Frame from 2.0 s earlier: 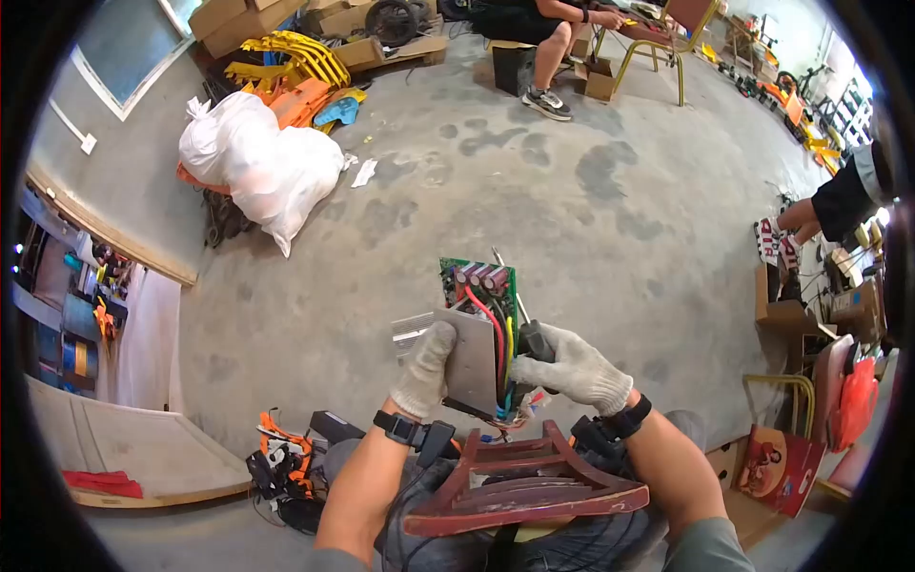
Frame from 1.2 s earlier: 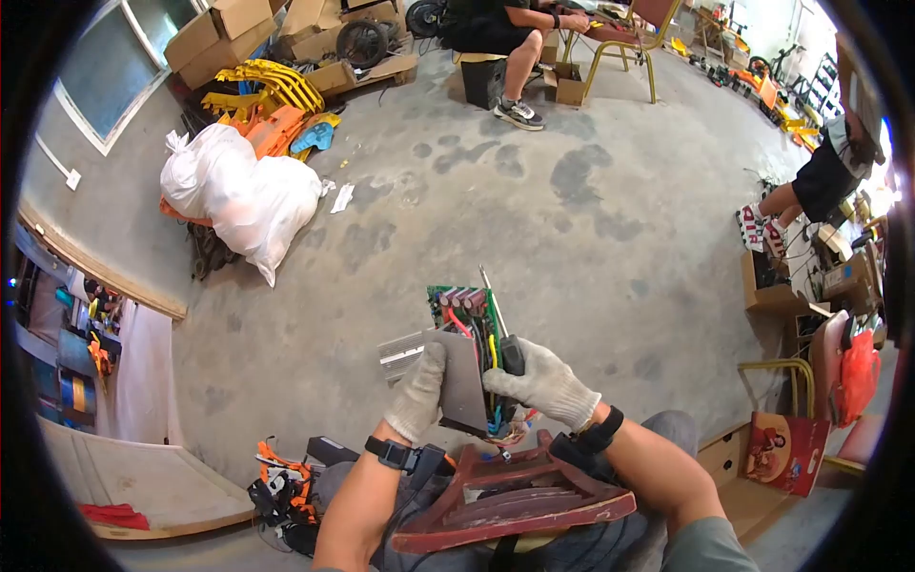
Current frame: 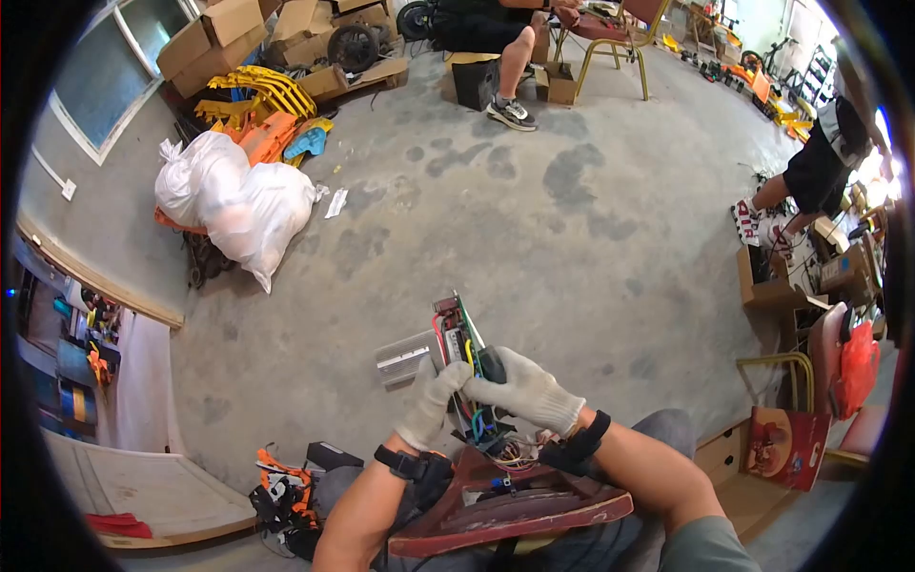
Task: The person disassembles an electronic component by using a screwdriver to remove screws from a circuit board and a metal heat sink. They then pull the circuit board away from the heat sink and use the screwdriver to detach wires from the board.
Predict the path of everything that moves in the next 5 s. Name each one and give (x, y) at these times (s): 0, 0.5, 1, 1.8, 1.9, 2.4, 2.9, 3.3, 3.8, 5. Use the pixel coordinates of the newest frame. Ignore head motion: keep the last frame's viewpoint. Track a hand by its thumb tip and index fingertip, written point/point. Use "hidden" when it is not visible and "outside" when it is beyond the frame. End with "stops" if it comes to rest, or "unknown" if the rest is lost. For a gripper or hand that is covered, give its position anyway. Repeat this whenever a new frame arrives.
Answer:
green circuit board with metal plate and wires: (466, 372) (451, 365) (440, 361) (442, 359) (437, 356) (381, 337) (376, 331) (381, 330) (384, 349) (389, 318)
screwdriver with black and red handle: (485, 352) (484, 361) (476, 378) (479, 366) (478, 366) (555, 306) (557, 339) (548, 349) (533, 332) (527, 334)
left hand: (464, 362)/(474, 355) (455, 360)/(455, 345) (428, 352)/(447, 344) (435, 353)/(452, 348) (429, 352)/(450, 347) (376, 323)/(380, 326) (374, 320)/(373, 322) (374, 313)/(377, 318) (367, 327)/(371, 328) (379, 311)/(386, 317)
right hand: (465, 383)/(484, 369) (472, 390)/(479, 388) (468, 417)/(469, 405) (469, 408)/(467, 391) (472, 402)/(469, 392) (550, 312)/(545, 315) (561, 347)/(565, 351) (552, 352)/(556, 353) (537, 340)/(539, 332) (539, 336)/(544, 327)

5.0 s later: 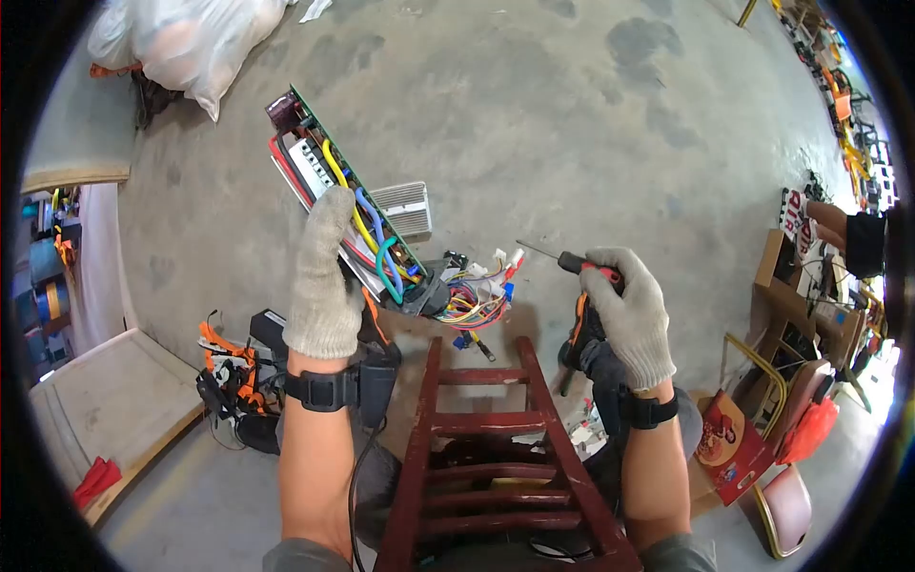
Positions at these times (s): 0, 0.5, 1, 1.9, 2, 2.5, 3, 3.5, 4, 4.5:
green circuit board with metal plate and wires: (350, 203) (327, 203) (333, 203) (342, 207) (342, 207) (351, 207) (385, 224) (407, 220) (421, 218) (413, 216)
screwdriver with black and red handle: (570, 262) (540, 314) (508, 319) (507, 321) (507, 320) (524, 284) (577, 207) (546, 214) (529, 209) (529, 213)
left hand: (330, 195)/(347, 194) (321, 197)/(328, 192) (340, 198)/(343, 191) (348, 199)/(345, 197) (351, 199)/(347, 198) (358, 202)/(352, 206) (390, 221)/(376, 215) (423, 229)/(399, 214) (436, 229)/(411, 210) (432, 224)/(413, 206)
right hand: (590, 275)/(596, 259) (546, 320)/(553, 303) (509, 326)/(514, 312) (502, 328)/(506, 314) (502, 329)/(506, 315) (532, 285)/(538, 274) (623, 237)/(617, 203) (601, 248)/(594, 208) (578, 243)/(577, 208) (576, 247)/(574, 212)

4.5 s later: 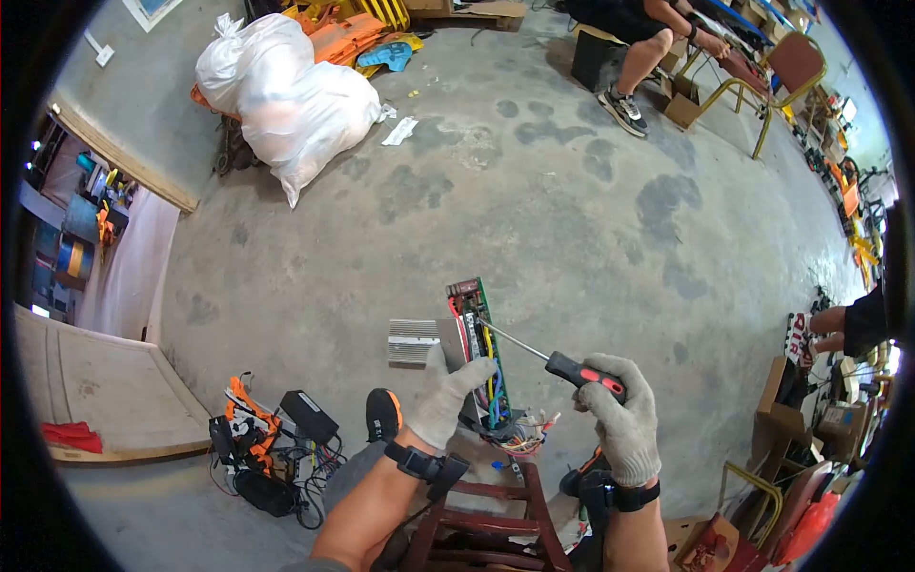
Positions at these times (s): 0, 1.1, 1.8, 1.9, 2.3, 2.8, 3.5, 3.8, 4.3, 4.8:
screwdriver with black and red handle: (559, 365) (551, 365) (553, 367) (553, 367) (555, 366) (557, 367) (565, 364) (578, 360) (574, 362) (565, 368)
left hand: (489, 363)/(474, 346) (487, 364)/(473, 351) (490, 367)/(472, 346) (490, 368)/(472, 346) (495, 371)/(478, 352) (499, 374)/(482, 355) (501, 376)/(485, 355) (491, 368)/(481, 353) (430, 357)/(482, 320) (431, 366)/(475, 317)
right hand: (588, 389)/(590, 365) (578, 390)/(581, 366) (576, 393)/(582, 369) (577, 393)/(583, 369) (582, 388)/(585, 366) (588, 385)/(586, 368) (601, 378)/(596, 365) (615, 372)/(608, 362) (615, 372)/(603, 364) (604, 374)/(594, 367)

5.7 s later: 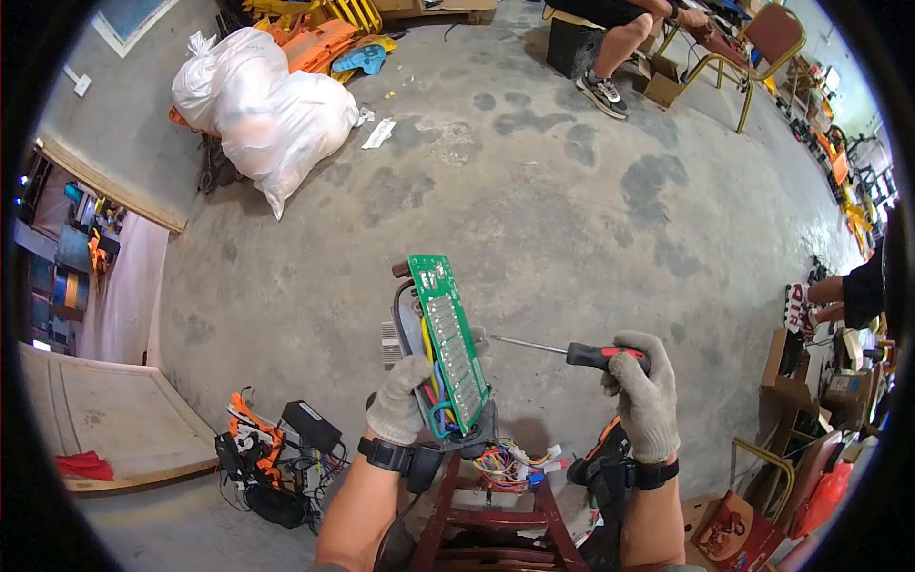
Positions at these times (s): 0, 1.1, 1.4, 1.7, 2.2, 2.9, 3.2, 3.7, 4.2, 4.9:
green circuit board with metal plate and wires: (443, 349) (454, 356) (458, 359) (457, 357) (465, 350) (465, 348) (464, 349) (459, 346) stops
screwdriver with black and red handle: (576, 353) (571, 359) (568, 360) (578, 352) (578, 354) (566, 353) (564, 352) (557, 352) (545, 358) (550, 360)
left hand: (424, 364)/(469, 325) (450, 376)/(473, 333) (461, 379)/(478, 339) (463, 376)/(472, 331) (482, 365)/(463, 335) (485, 366)/(456, 341) (485, 366)/(453, 340) (479, 367)/(435, 337) (470, 366)/(425, 340) (470, 374)/(421, 333)
right hand: (618, 357)/(618, 340) (609, 361)/(614, 347) (605, 367)/(612, 344) (618, 361)/(624, 341) (622, 374)/(640, 341) (595, 376)/(617, 344) (594, 375)/(616, 344) (588, 373)/(603, 343) (579, 369)/(582, 354) (585, 360)/(582, 354)

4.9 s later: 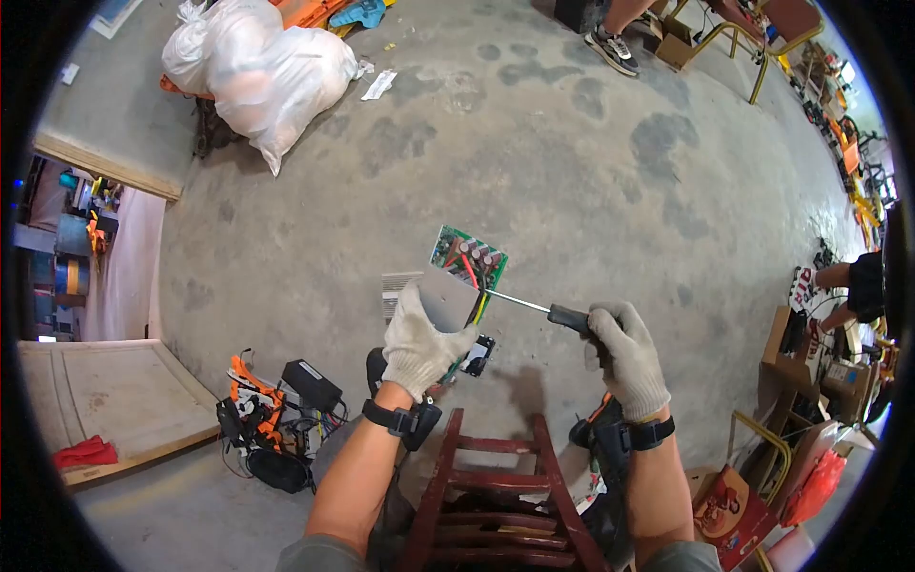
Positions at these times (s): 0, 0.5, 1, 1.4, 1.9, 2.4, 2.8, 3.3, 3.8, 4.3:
left hand: (473, 327)/(421, 284) (486, 317)/(437, 280) (485, 335)/(434, 308) (472, 321)/(419, 290) (483, 313)/(435, 281) (480, 313)/(432, 284) (478, 313)/(432, 283) (474, 313)/(429, 285) (480, 316)/(429, 273) (471, 316)/(427, 285)
right hand: (595, 316)/(591, 309) (604, 316)/(605, 308) (601, 341)/(608, 316) (594, 341)/(603, 312) (605, 327)/(614, 297) (603, 325)/(616, 297) (605, 320)/(618, 293) (603, 325)/(616, 299) (600, 328)/(614, 302) (605, 323)/(616, 295)

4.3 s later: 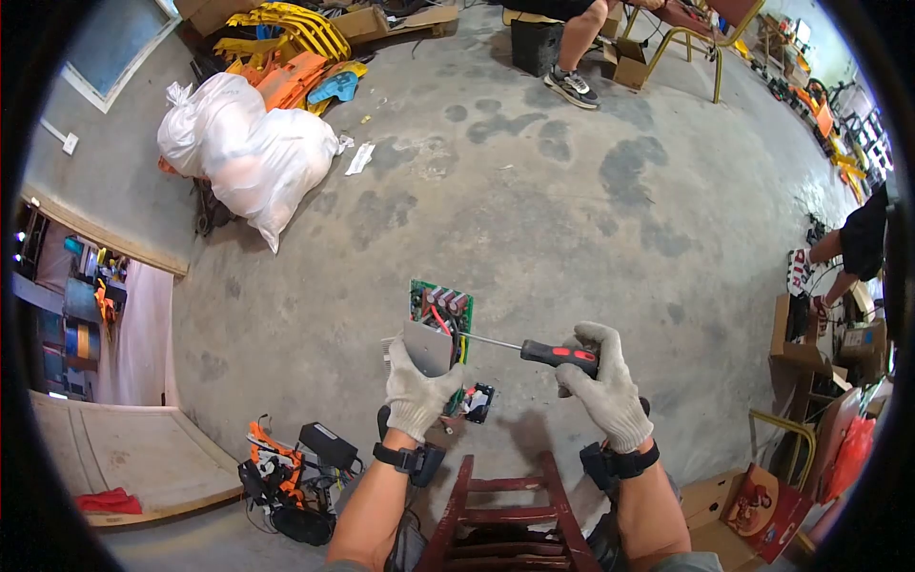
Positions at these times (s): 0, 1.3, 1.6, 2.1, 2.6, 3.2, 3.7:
left hand: (455, 368)/(413, 345) (455, 368)/(414, 344) (462, 369)/(418, 339) (463, 373)/(427, 346) stops

